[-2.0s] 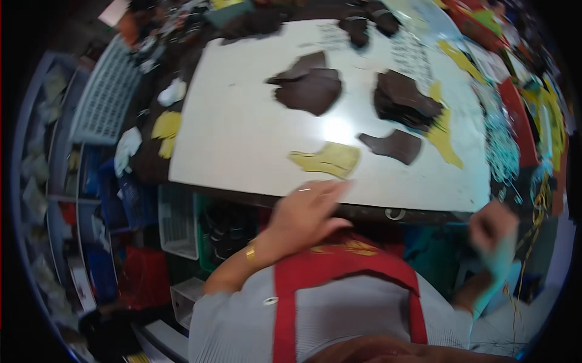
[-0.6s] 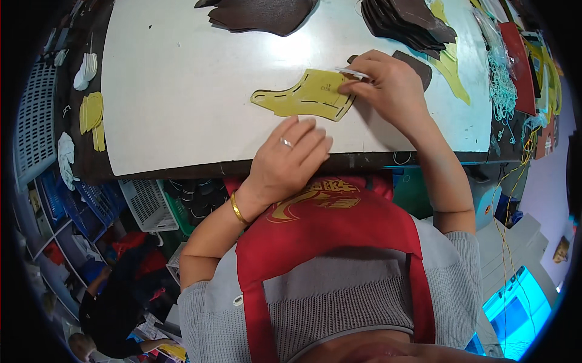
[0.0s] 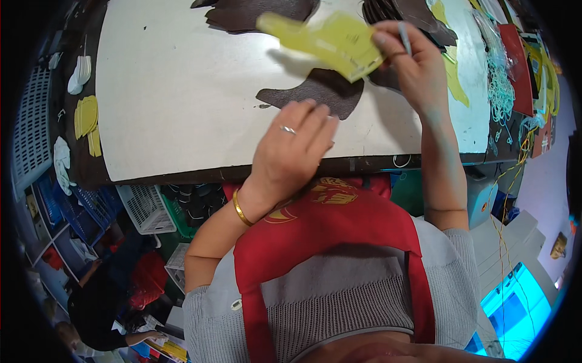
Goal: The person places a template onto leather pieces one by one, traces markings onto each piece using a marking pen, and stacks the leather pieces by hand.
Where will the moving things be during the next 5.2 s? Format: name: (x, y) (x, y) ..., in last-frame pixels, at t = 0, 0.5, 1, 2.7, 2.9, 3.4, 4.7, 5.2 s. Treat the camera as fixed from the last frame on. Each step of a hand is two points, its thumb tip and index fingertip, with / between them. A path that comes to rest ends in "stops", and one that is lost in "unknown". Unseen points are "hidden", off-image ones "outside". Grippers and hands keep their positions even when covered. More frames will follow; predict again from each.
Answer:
yellow slotted template: (327, 42) (375, 59) (305, 124) (277, 125) (292, 128) (298, 120) (416, 63) (305, 116)
silver marking pen: (405, 39) (444, 85) (358, 112) (277, 98) (297, 110) (337, 135) (471, 90) (353, 104)
brown leather piece: (316, 93) (300, 128) (309, 144) hidden hidden hidden (399, 72) (399, 72)
left hand: (325, 145)/(333, 126) (289, 162)/(295, 152) (279, 151)/(283, 145) (320, 165)/(322, 145) (319, 168)/(322, 146) (318, 166)/(319, 147) (290, 111)/(295, 94) (310, 164)/(301, 132)
right hand: (371, 39)/(366, 38) (416, 65)/(410, 57) (340, 112)/(338, 105) (255, 117)/(265, 109) (278, 118)/(289, 105) (313, 135)/(324, 129) (445, 76)/(439, 67) (334, 103)/(335, 90)

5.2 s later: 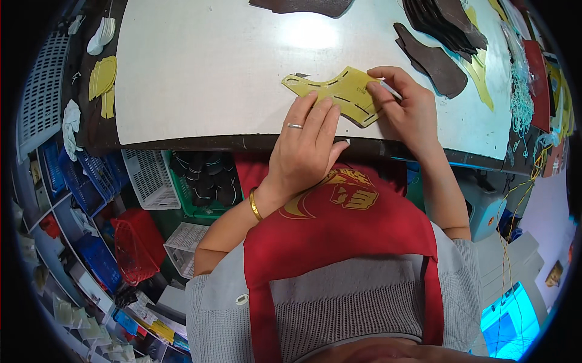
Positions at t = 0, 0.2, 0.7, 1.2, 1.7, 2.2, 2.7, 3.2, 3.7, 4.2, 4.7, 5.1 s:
yellow slotted template: (338, 95) (338, 95) (342, 94) (312, 92) (328, 92) (326, 89) (345, 93) (347, 96) (442, 61) (413, 94) (374, 87) (347, 106)
silver marking pen: (389, 89) (382, 93) (394, 91) (327, 61) (380, 82) (369, 93) (421, 101) (385, 68) (473, 75) (450, 101) (431, 76) (392, 88)
brown leather piece: hidden hidden hidden hidden hidden hidden hidden hidden (426, 65) (442, 65) stops
brown leather piece: hidden hidden hidden hidden hidden hidden outside outside outside (302, 35) (337, 105) (352, 132)
left hand: (338, 144)/(335, 108) (335, 136)/(335, 108) (322, 125)/(346, 109) (344, 135)/(346, 112) (344, 134)/(353, 112) (337, 137)/(348, 118) (334, 132)/(351, 118) (337, 125)/(348, 111) (294, 24)/outside (288, 35)/(300, 25) (324, 146)/(336, 133) (331, 142)/(336, 119)
right hand: (371, 85)/(372, 73) (372, 88)/(374, 74) (387, 86)/(393, 75) (297, 75)/(308, 74) (344, 85)/(351, 83) (347, 97)/(358, 96) (396, 93)/(398, 97) (390, 78)/(390, 73) (469, 77)/(468, 77) (447, 102)/(444, 95) (407, 80)/(403, 75) (377, 95)/(377, 91)

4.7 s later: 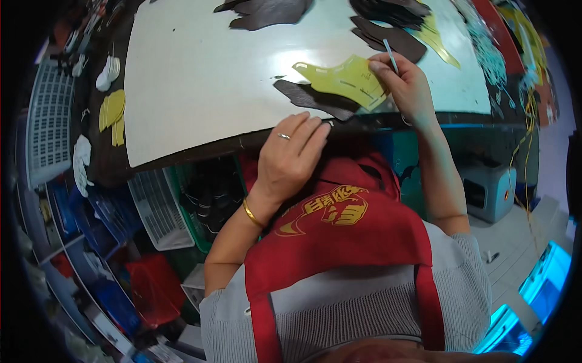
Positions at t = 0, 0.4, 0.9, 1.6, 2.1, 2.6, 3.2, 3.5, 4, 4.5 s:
yellow slotted template: (347, 81) (329, 102) (329, 101) (330, 101) (321, 104) (328, 101) (331, 101) (331, 98) (399, 43) (329, 86)
silver marking pen: (391, 56) (362, 77) (364, 76) (401, 53) (323, 71) (378, 74) (402, 97) (388, 111) (444, 47) (369, 63)
brown leather piece: (318, 99) (337, 120) hidden hidden hidden hidden hidden hidden (391, 51) (394, 37)
brown leather piece: hidden hidden hidden hidden hidden hidden hidden hidden (279, 15) (319, 70)
left hand: (317, 140)/(323, 123) (323, 137)/(321, 113) (308, 120)/(319, 106) (321, 134)/(336, 119) (326, 135)/(336, 121) (329, 133)/(335, 121) (319, 132)/(336, 120) (324, 131)/(333, 119) (310, 68)/(311, 51) (328, 129)/(325, 99)
right hand: (372, 66)/(369, 64) (351, 86)/(351, 84) (357, 88)/(361, 82) (373, 56)/(370, 61) (299, 80)/(304, 79) (338, 78)/(345, 77) (379, 94)/(380, 95) (363, 103)/(363, 100) (415, 53)/(414, 51) (351, 65)/(349, 63)

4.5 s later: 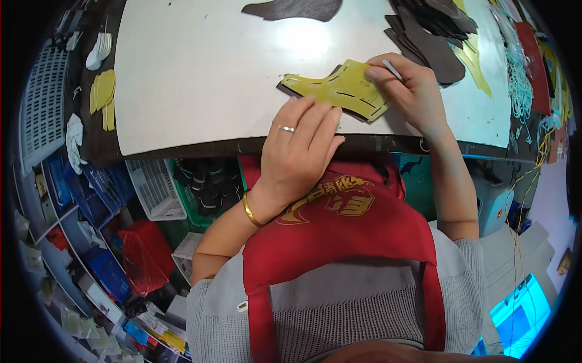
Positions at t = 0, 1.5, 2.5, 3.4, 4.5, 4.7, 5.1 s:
yellow slotted template: (341, 90) (339, 91) (329, 91) (338, 89) (333, 87) stops
silver marking pen: (393, 70) (397, 64) (374, 98) (376, 75) (375, 68) (380, 60) (390, 60)
brown leather piece: (333, 75) hidden hidden hidden (432, 52) stops
left hand: (332, 138)/(334, 107) (333, 132)/(352, 109) (342, 139)/(348, 112) (327, 113)/(341, 100) (331, 136)/(329, 104) (322, 119)/(327, 97) (324, 121)/(346, 102)
right hand: (372, 69)/(370, 64) (386, 66)/(387, 60) (348, 98)/(361, 94) (372, 81)/(378, 73) (362, 68)/(362, 64) (368, 68)/(370, 59) (383, 66)/(387, 55)

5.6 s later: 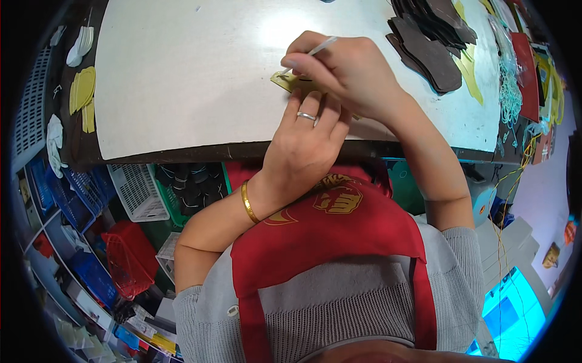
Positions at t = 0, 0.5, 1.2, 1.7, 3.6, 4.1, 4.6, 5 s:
yellow slotted template: (305, 84) (327, 85) (335, 82) (434, 57) (290, 87) (326, 85) (335, 83) (367, 69)
silver marking pen: (313, 52) (375, 80) (426, 89) (471, 69) (312, 61) (380, 102) (396, 124) (418, 72)
brown leather piece: hidden hidden hidden (420, 69) (431, 54) stops
brown leather piece: hidden hidden hidden outside hidden hidden hidden (369, 93)
left hand: (335, 130)/(342, 103) (332, 129)/(342, 105) (331, 121)/(345, 100) (306, 19)/(317, 1) (336, 132)/(340, 104) (332, 130)/(337, 104) (334, 124)/(349, 102) (331, 83)/(341, 72)
right hand: (287, 64)/(290, 59) (350, 80)/(358, 76) (394, 83)/(391, 80) (467, 63)/(463, 59) (284, 75)/(296, 71) (359, 93)/(371, 90) (369, 104)/(375, 106) (407, 62)/(403, 59)

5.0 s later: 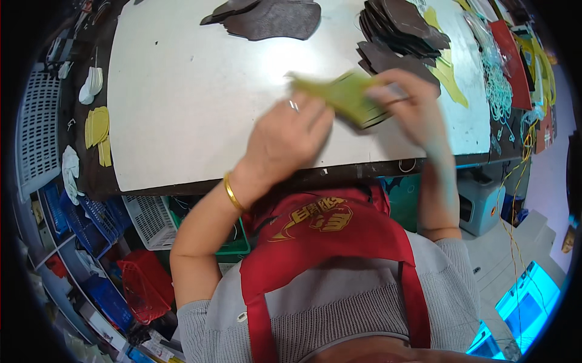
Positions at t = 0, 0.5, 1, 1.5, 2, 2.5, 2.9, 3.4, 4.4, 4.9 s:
yellow slotted template: (346, 96) (330, 107) (316, 114) (321, 114) (279, 118) (316, 115) (320, 114) (320, 113) (318, 120) (322, 119)
silver marking pen: (393, 91) (390, 92) (353, 101) (383, 81) (301, 97) (380, 105) (403, 104) (355, 85) (361, 110) (374, 103)
brown leather piece: (349, 119) (406, 68) (406, 68) (406, 68) (406, 68) (406, 68) (406, 68) (406, 68) hidden hidden
brown leather piece: (277, 21) (307, 124) hidden hidden hidden hidden hidden hidden (411, 72) (411, 72)
brown leather piece: hidden (311, 71) (311, 71) (311, 71) (311, 71) (311, 71) (311, 71) (311, 71) (323, 138) hidden
left hand: (313, 115)/(320, 104) (315, 155)/(315, 128) (316, 158)/(310, 130) (311, 151)/(325, 126) (328, 156)/(326, 134) (322, 153)/(327, 128) (323, 151)/(333, 128) (313, 144)/(327, 126) (320, 167)/(312, 132) (300, 146)/(314, 126)
right hand: (380, 83)/(379, 80) (366, 89)/(361, 86) (341, 100)/(342, 90) (368, 81)/(371, 74) (279, 109)/(288, 103) (344, 106)/(346, 105) (364, 103)/(377, 108) (355, 88)/(359, 83) (345, 105)/(345, 100) (355, 107)/(359, 96)

